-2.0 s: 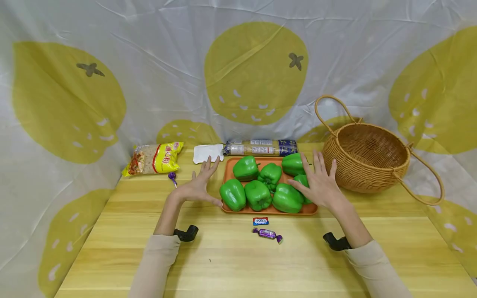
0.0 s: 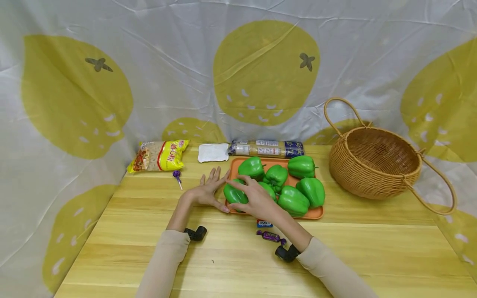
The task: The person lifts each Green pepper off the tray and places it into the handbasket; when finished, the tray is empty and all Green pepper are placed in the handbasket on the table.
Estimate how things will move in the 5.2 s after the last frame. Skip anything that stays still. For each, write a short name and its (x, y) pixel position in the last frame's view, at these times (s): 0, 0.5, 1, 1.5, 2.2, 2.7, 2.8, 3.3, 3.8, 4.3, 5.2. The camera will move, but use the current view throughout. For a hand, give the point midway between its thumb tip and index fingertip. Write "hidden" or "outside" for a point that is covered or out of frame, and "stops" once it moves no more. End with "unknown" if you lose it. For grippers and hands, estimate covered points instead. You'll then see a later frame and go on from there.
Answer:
green bell pepper: (236, 193) (236, 193) (250, 181) (311, 149) (370, 137) (379, 147) (378, 149) (375, 154) (372, 157) (367, 165) (367, 165)
right hand: (223, 193) (226, 194) (240, 180) (305, 142) (368, 128) (373, 137) (374, 139) (369, 145) (366, 150) (366, 141) (282, 200)

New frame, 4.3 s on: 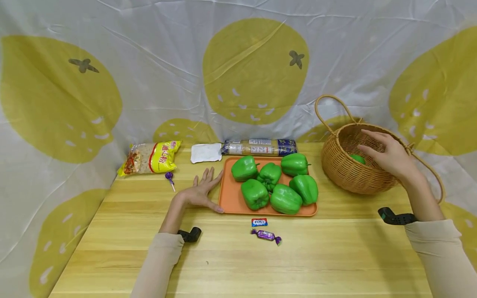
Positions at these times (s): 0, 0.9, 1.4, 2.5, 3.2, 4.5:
green bell pepper: (286, 199) (286, 199) (284, 198) (296, 183) (338, 142) (374, 143)
right hand: (357, 138) (275, 199) (272, 203) (290, 185) (337, 138) (364, 129)

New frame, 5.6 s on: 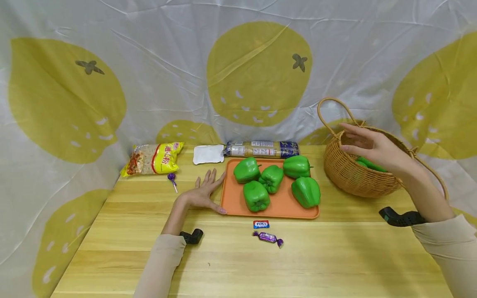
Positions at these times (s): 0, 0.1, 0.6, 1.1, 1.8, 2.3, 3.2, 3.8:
green bell pepper: (306, 192) (306, 192) (306, 192) (306, 192) (305, 192) (305, 193) (340, 151) (365, 136)
right hand: (339, 137) (331, 144) (305, 180) (296, 188) (296, 189) (297, 189) (338, 142) (360, 122)

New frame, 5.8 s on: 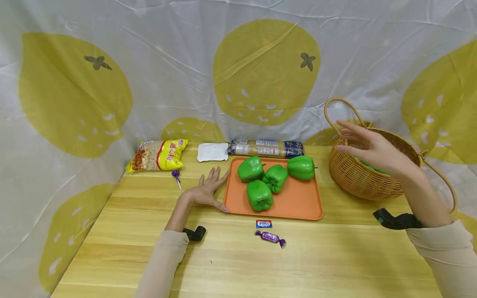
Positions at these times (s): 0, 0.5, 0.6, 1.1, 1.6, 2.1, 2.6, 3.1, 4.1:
green bell pepper: (260, 195) (260, 195) (260, 195) (259, 196) (258, 195) (259, 197) (275, 193) (314, 173) (381, 140)
right hand: (335, 135) (271, 183) (263, 189) (248, 201) (246, 202) (248, 205) (268, 197) (309, 171) (368, 124)

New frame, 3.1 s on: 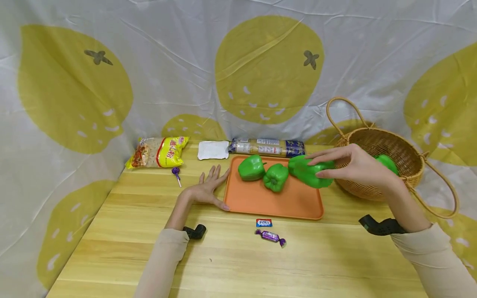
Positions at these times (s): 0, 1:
green bell pepper: (316, 172) (383, 141)
right hand: (311, 170) (371, 124)

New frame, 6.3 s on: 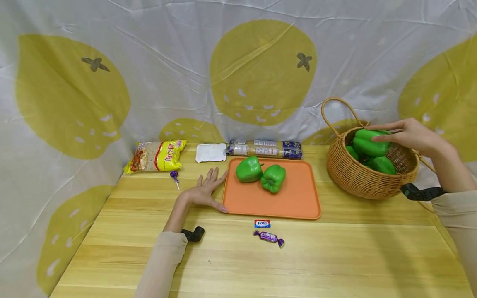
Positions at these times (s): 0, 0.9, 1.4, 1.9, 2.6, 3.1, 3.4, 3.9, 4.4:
green bell pepper: (370, 143) (369, 155) stops
green bell pepper: (273, 178) (273, 178) (273, 178) (273, 178) (274, 180) (278, 184) (290, 187) (334, 159) (390, 135)
right hand: (366, 133) (366, 138) (321, 137) (271, 175) (266, 183) (271, 185) (284, 184) (335, 153) (393, 125)

